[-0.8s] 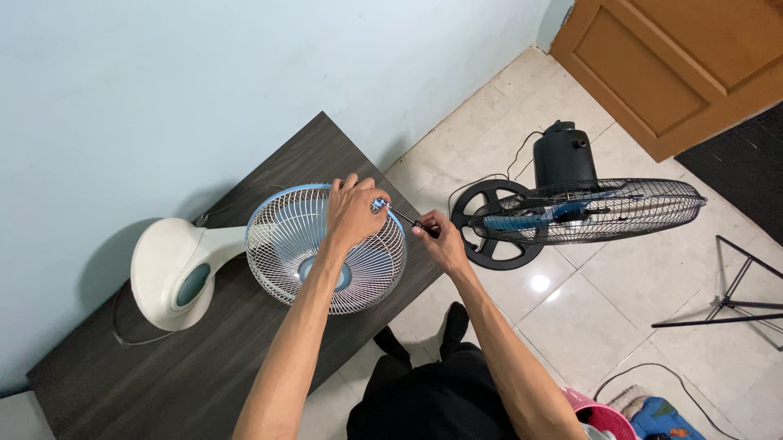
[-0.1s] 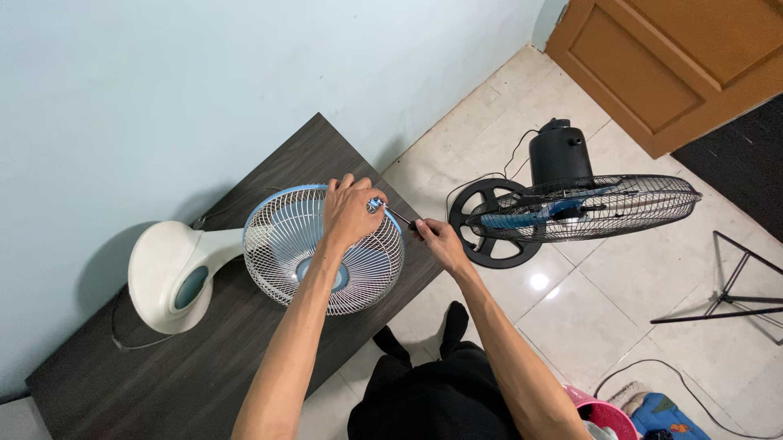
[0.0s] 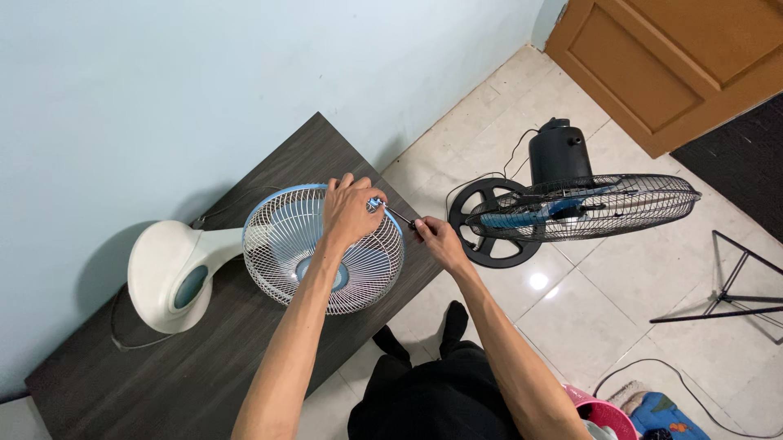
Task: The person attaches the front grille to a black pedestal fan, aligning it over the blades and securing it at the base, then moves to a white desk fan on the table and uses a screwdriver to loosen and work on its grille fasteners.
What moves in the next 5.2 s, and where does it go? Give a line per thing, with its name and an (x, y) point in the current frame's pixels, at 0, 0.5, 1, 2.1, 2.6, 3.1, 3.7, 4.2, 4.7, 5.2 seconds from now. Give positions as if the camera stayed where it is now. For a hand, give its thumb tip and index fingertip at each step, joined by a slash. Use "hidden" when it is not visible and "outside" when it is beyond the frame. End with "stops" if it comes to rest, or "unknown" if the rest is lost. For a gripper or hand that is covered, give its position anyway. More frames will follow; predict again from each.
black-handled screwdriver: (411, 224) (411, 224) (410, 222) (414, 225) (420, 240) (418, 245) (419, 259) stops
left hand: (387, 204)/(390, 198) (387, 203)/(389, 199) (385, 205)/(387, 199) (385, 205)/(386, 200) (384, 206)/(386, 202) (384, 208)/(385, 202) (382, 204)/(382, 199) (379, 203)/(368, 190) (381, 206)/(369, 197) (382, 207)/(376, 197)
right hand: (409, 212)/(410, 229) (408, 214)/(408, 225) (407, 218)/(409, 224) (398, 224)/(404, 223) (412, 242)/(418, 230) (410, 244)/(426, 229) (396, 201)/(391, 197) (379, 202)/(380, 199) stops

